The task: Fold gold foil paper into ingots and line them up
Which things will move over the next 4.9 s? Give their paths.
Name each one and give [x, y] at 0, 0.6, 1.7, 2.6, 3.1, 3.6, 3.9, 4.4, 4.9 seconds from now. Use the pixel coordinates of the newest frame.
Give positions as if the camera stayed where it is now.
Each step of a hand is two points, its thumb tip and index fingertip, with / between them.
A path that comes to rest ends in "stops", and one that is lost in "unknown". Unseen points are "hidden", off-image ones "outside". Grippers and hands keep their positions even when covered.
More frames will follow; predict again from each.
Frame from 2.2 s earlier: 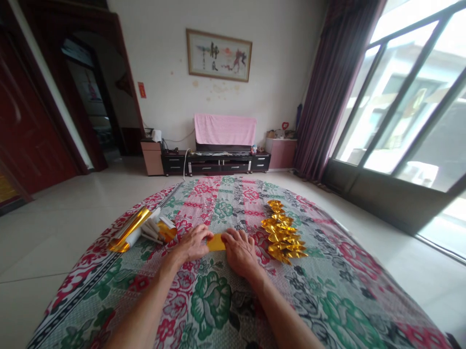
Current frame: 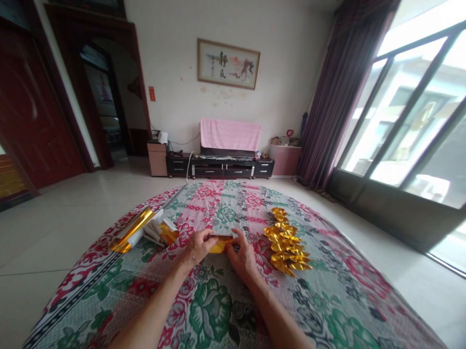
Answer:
left hand: [217, 238]/[218, 237] [216, 236]/[218, 228] [216, 236]/[219, 234] [216, 246]/[222, 243] [216, 249]/[221, 251] [216, 244]/[222, 237] stops
right hand: [231, 245]/[232, 229] [229, 248]/[222, 245] [232, 240]/[229, 237] [231, 245]/[225, 245] [232, 250]/[228, 251] [231, 242]/[229, 249] [231, 241]/[230, 247] [233, 243]/[231, 239] [232, 243]/[232, 239]

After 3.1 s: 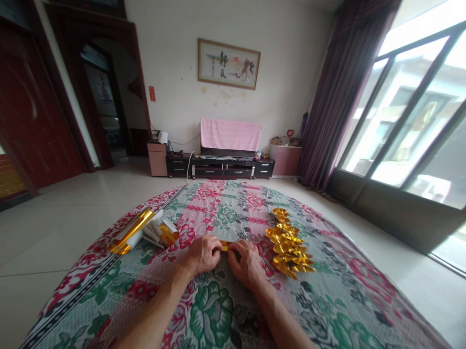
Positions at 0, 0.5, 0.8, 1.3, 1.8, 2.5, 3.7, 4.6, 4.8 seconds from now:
left hand: [217, 250]/[222, 253] [217, 246]/[223, 238] [217, 243]/[224, 234] [217, 241]/[222, 234] [217, 242]/[221, 235] [217, 242]/[220, 235] [217, 241]/[220, 235] [218, 241]/[219, 242] [217, 241]/[219, 242]
right hand: [233, 252]/[229, 252] [233, 243]/[230, 250] [232, 243]/[231, 248] [234, 244]/[232, 241] [234, 245]/[233, 240] [234, 245]/[233, 242] [234, 245]/[235, 241] [236, 243]/[235, 246] [236, 242]/[235, 246]

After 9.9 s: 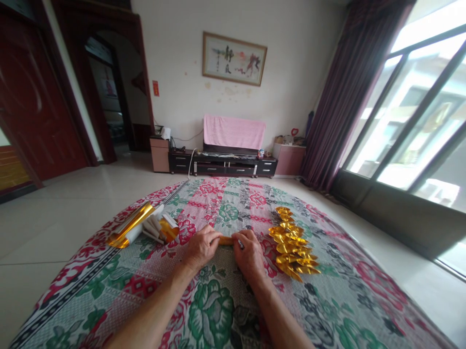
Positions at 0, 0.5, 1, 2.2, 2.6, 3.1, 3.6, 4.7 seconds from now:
left hand: [217, 237]/[223, 237] [217, 239]/[222, 239] [218, 240]/[222, 241] [219, 240]/[224, 241] [219, 242]/[224, 243] [218, 245]/[221, 246] [218, 249]/[222, 248] [217, 242]/[222, 243]

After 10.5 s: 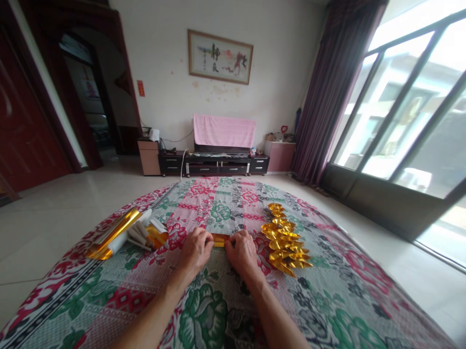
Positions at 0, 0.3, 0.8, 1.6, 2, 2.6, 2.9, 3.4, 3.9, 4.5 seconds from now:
left hand: [209, 242]/[211, 242] [207, 241]/[213, 244] [212, 242]/[212, 243] [208, 241]/[211, 232] [209, 240]/[213, 237] [206, 233]/[209, 231] [205, 235]/[212, 233] [205, 235]/[211, 234] [206, 234]/[208, 219] [216, 233]/[214, 227]
right hand: [230, 241]/[230, 245] [230, 241]/[229, 245] [230, 241]/[229, 245] [230, 240]/[231, 239] [230, 241]/[232, 238] [236, 229]/[235, 227] [234, 226]/[231, 226] [227, 232]/[222, 232] [225, 236]/[223, 227] [220, 237]/[221, 225]

